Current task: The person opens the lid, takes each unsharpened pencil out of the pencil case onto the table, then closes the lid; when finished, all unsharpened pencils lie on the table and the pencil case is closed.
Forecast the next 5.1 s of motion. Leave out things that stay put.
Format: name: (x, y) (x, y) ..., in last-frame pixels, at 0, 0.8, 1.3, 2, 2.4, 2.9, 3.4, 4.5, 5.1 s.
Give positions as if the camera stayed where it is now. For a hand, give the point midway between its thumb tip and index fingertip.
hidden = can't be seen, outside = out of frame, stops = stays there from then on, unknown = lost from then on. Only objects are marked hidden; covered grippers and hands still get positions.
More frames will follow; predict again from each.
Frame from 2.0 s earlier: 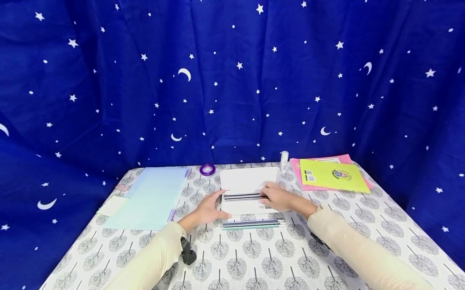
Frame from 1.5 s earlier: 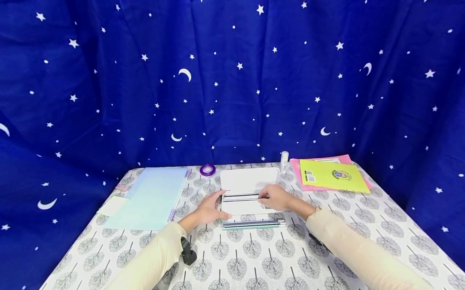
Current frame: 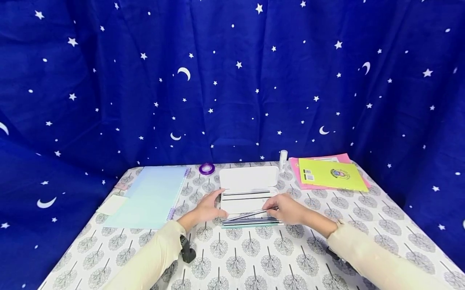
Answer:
dark striped pencil: (247, 199) (247, 199) (247, 199) (247, 199) (247, 198) (249, 197) (253, 196) (255, 220) (253, 225)
right hand: (273, 212) (272, 219) (271, 214) (271, 200) (272, 198) (273, 197) (276, 195) (279, 217) (281, 226)

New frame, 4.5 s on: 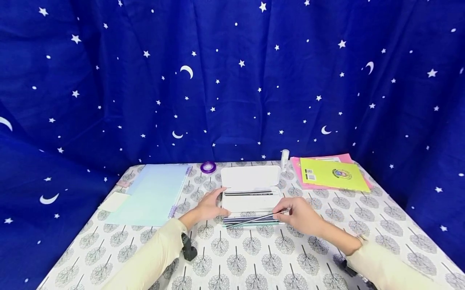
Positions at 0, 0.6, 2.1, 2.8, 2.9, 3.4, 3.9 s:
right hand: (280, 216) (282, 225) (279, 217) (275, 201) (274, 199) (268, 198) (267, 199)

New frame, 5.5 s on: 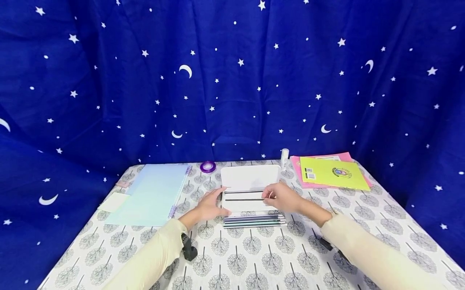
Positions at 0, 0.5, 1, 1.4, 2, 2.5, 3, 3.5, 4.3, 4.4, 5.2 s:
dark striped pencil: (251, 200) (252, 219) (253, 228) stops
pink pencil: hidden hidden hidden hidden hidden hidden hidden hidden (252, 197) (252, 197) (252, 218)
right hand: (272, 201) (275, 219) (274, 230) (273, 229) (272, 215) (268, 198) (267, 200) (267, 198) (269, 197) (271, 198) (276, 218)

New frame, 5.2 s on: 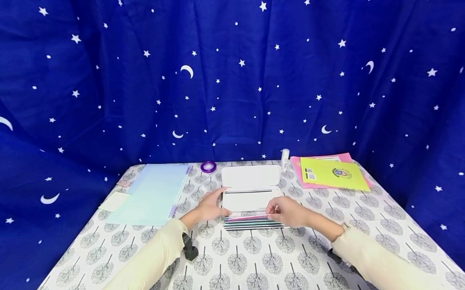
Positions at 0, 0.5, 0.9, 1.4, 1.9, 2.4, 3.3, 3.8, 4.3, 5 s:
pink pencil: (253, 218) (254, 229) stops
black and white striped pencil: (248, 192) (248, 192) (248, 192) (248, 192) (248, 192) (248, 192) (248, 196) (249, 197) (250, 196) (252, 209)
right hand: (276, 218) (275, 229) (274, 232) (274, 231) (272, 212) (267, 198) (265, 198) (265, 199) (266, 197) (273, 211)

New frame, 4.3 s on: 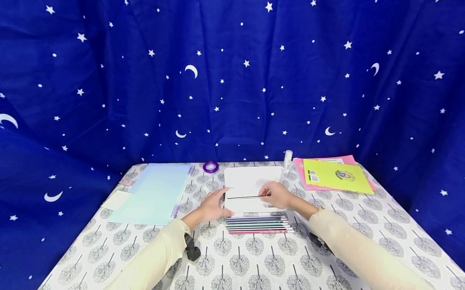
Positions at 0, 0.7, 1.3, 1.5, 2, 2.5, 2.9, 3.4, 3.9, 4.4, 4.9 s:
black and white striped pencil: (253, 197) (255, 211) (258, 230) (257, 231) (257, 234) stops
left hand: (240, 200) (239, 200) (239, 200) (239, 200) (239, 200) (239, 200) (239, 200) (238, 198) (235, 195) (235, 189) (235, 190)
right hand: (268, 198) (276, 213) (279, 230) (280, 234) (280, 235) (280, 236) (280, 233) (279, 208) (288, 197) (292, 189) (290, 190)

